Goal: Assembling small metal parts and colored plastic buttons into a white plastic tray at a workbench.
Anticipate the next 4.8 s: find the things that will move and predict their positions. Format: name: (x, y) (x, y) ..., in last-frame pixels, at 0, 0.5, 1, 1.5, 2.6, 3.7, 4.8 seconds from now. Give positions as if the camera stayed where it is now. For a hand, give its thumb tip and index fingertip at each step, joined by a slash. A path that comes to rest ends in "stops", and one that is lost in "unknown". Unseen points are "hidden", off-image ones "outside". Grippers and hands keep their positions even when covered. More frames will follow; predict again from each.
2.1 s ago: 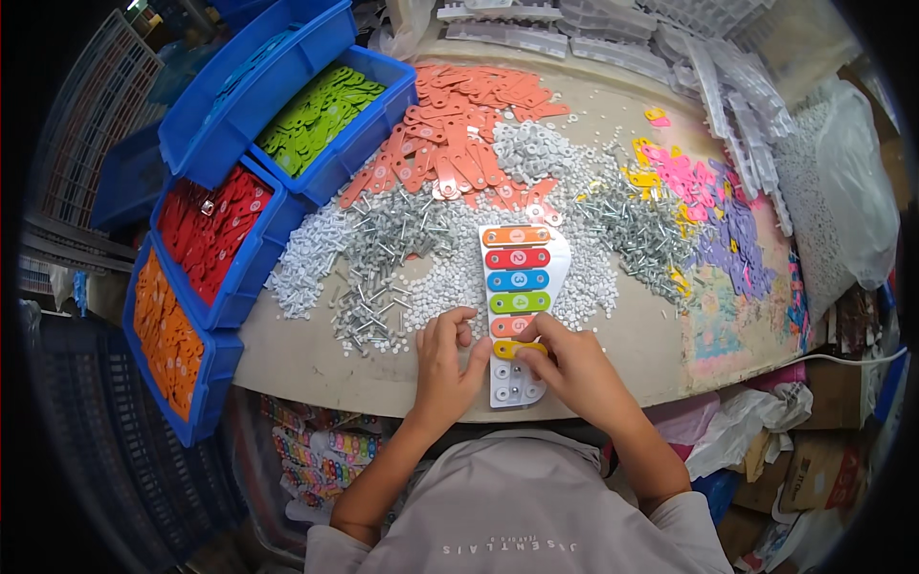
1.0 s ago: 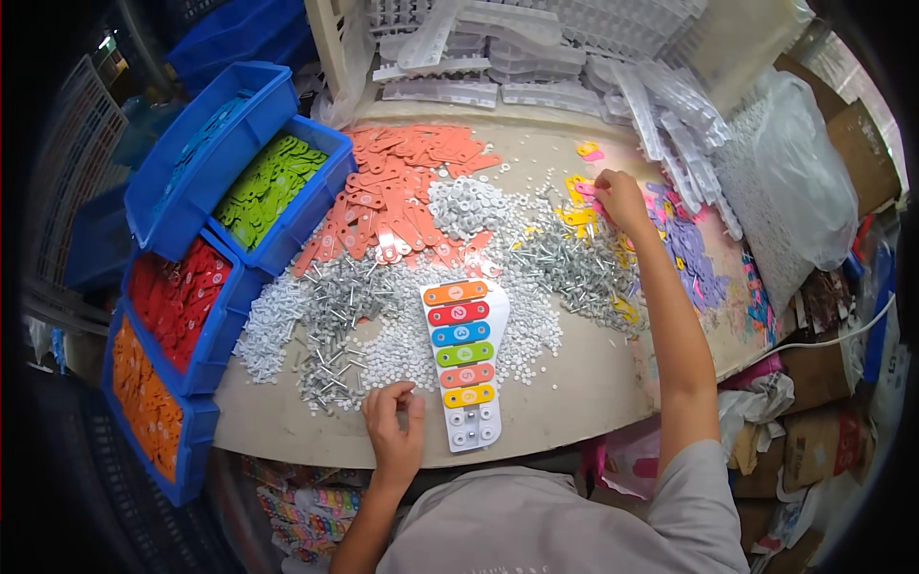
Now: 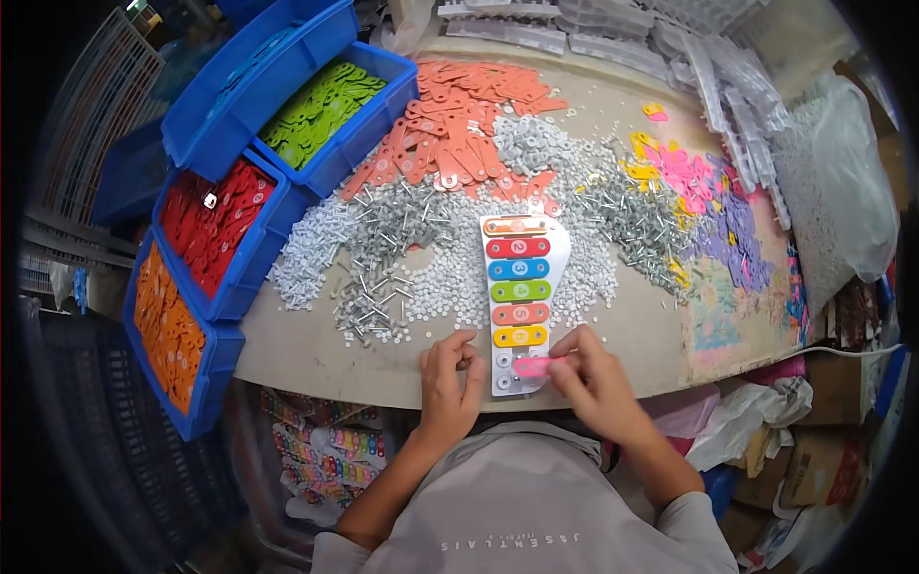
pink xylophone bar: (536, 367) (519, 361) stops
left hand: (482, 362)/(471, 335) (494, 360)/(476, 327) (489, 386)/(466, 339) (482, 384)/(457, 350) (500, 381)/(479, 345) (298, 310)/(292, 312) (414, 303)/(418, 297)
right hand: (555, 361)/(561, 356) (539, 355)/(555, 351) (601, 335)/(607, 345) (739, 288)/(744, 282) (532, 386)/(543, 377) (628, 319)/(630, 323) (681, 224)/(688, 226)

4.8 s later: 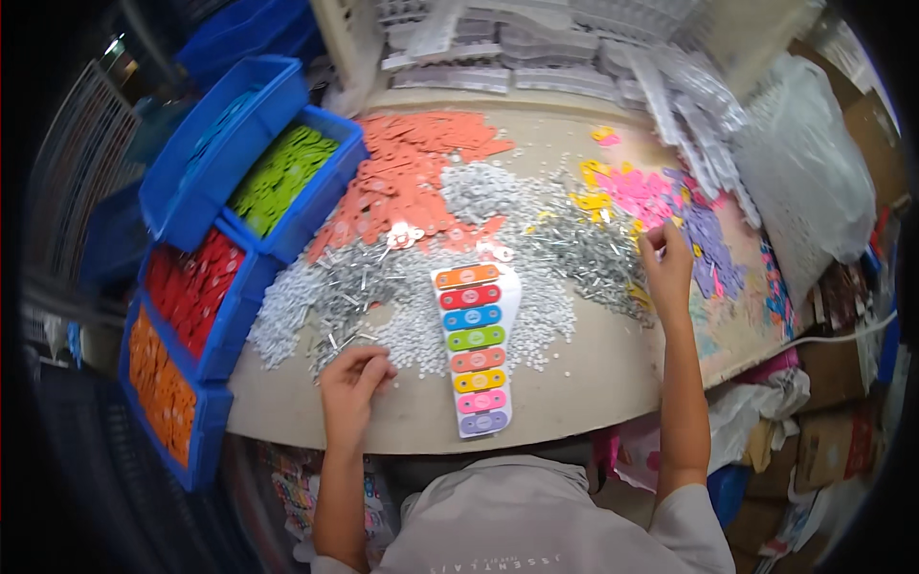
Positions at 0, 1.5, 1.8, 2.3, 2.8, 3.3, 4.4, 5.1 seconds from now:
left hand: (380, 356)/(383, 350) (453, 271)/(440, 285) (460, 272)/(437, 295) (456, 277)/(442, 278) (311, 282)/(306, 280) (285, 274)/(284, 279) (444, 299)/(447, 301) (447, 296)/(448, 298)
right hand: (640, 244)/(647, 245) (496, 262)/(511, 263) (495, 268)/(519, 281) (497, 266)/(515, 274) (551, 271)/(554, 268) (653, 207)/(653, 202) (504, 287)/(500, 288) (490, 294)/(511, 269)

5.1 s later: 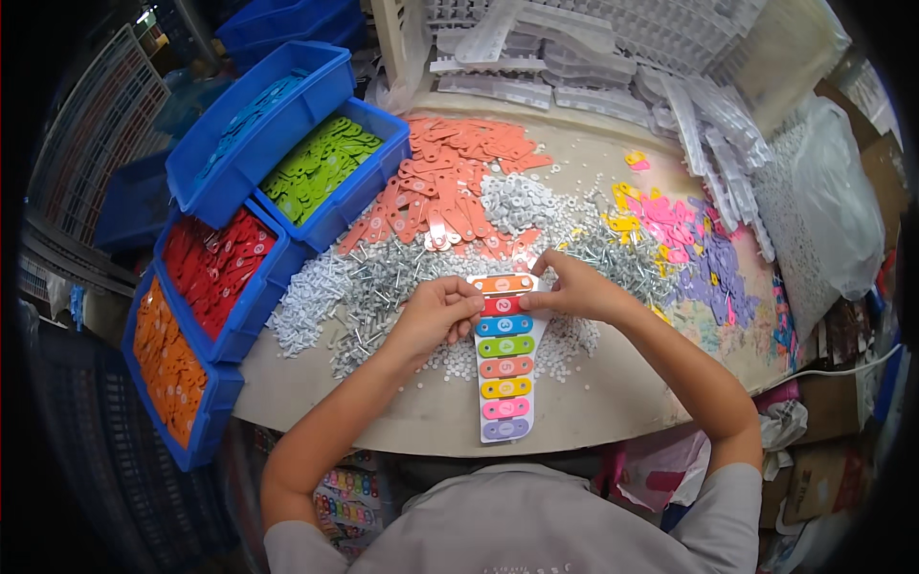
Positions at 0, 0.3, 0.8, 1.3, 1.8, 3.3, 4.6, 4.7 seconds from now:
left hand: (480, 300)/(480, 303) (485, 301)/(469, 291) (498, 305)/(479, 294) (363, 270)/(359, 263) (331, 277)/(326, 279) (352, 291)/(354, 282) (497, 323)/(481, 297) (496, 324)/(481, 297)
right hand: (521, 303)/(541, 281) (518, 308)/(536, 286) (525, 307)/(545, 288) (579, 297)/(586, 285) (693, 268)/(696, 266) (570, 322)/(572, 317) (527, 319)/(542, 290) (528, 319)/(543, 289)

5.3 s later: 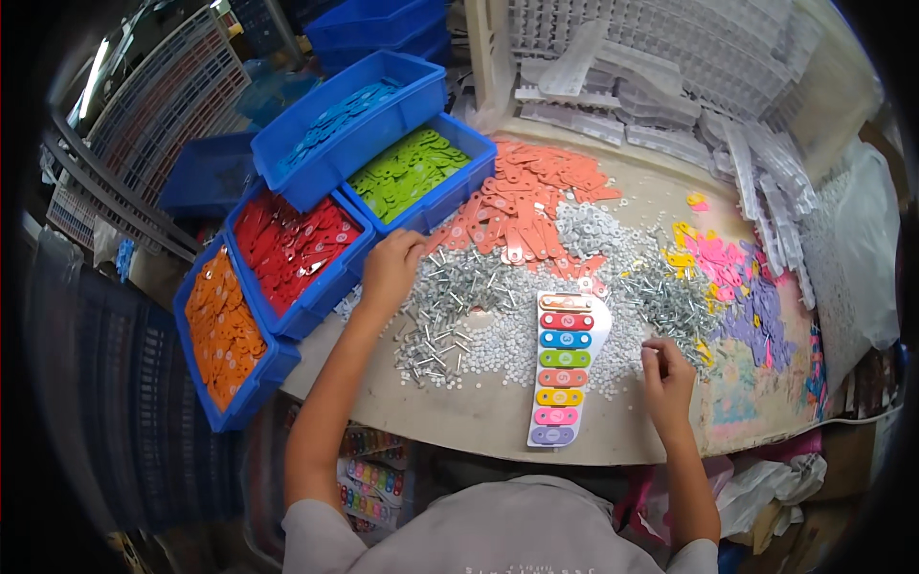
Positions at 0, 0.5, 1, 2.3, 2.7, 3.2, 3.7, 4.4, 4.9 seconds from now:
left hand: (422, 248)/(423, 245) (406, 272)/(404, 268) (410, 265)/(404, 266) (543, 358)/(542, 356) (550, 356)/(536, 343) (553, 359)/(538, 346) (407, 283)/(400, 276) (407, 282)/(407, 287) (507, 363)/(508, 364)
right hand: (646, 352)/(646, 348) (738, 343)/(739, 341) (741, 310)/(742, 306) (587, 361)/(589, 367) (582, 360)/(591, 370) (582, 356)/(579, 357) (622, 343)/(617, 353) (735, 306)/(737, 309) (720, 315)/(716, 324)

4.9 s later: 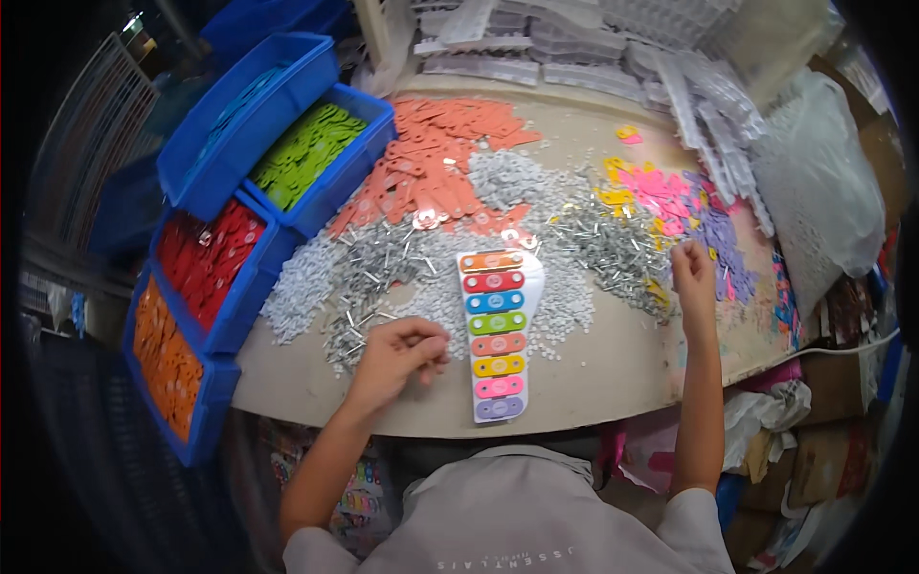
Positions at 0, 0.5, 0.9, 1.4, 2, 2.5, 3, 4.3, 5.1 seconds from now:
left hand: (437, 338)/(439, 338) (473, 346)/(478, 344) (490, 343)/(467, 318) (505, 340)/(488, 310) (332, 290)/(329, 289) (322, 296)/(314, 293) (320, 309)/(314, 305) (484, 366)/(466, 345) (497, 364)/(479, 333)
right hand: (670, 250)/(666, 261) (530, 336)/(532, 346) (524, 338)/(533, 346) (520, 339)/(525, 356) (561, 333)/(557, 345) (695, 244)/(696, 240) (698, 232)/(700, 231) (522, 364)/(531, 364) (518, 362)/(522, 357)

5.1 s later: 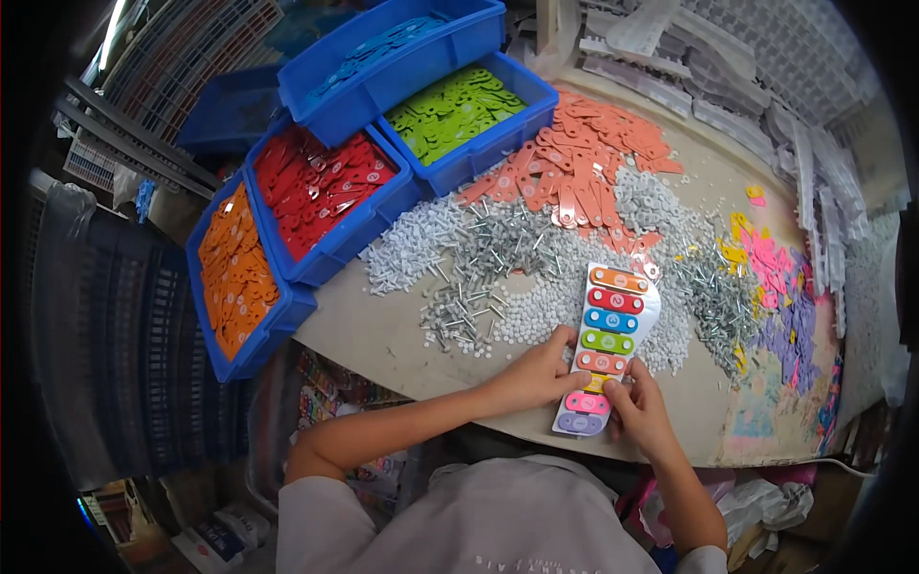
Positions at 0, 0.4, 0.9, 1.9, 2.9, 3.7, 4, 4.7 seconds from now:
left hand: (588, 378)/(579, 342) (446, 265)/(447, 260) (426, 263)/(427, 259) (433, 265)/(432, 263) (559, 408)/(566, 402) (587, 400)/(590, 367) (575, 400)/(579, 364) (422, 270)/(422, 263)
right hand: (607, 383)/(610, 379) (628, 387)/(629, 381) (777, 323)/(780, 316) (623, 405)/(632, 402) (599, 408)/(605, 413) (598, 407)/(597, 417) (603, 404)/(599, 413) (769, 329)/(772, 326)

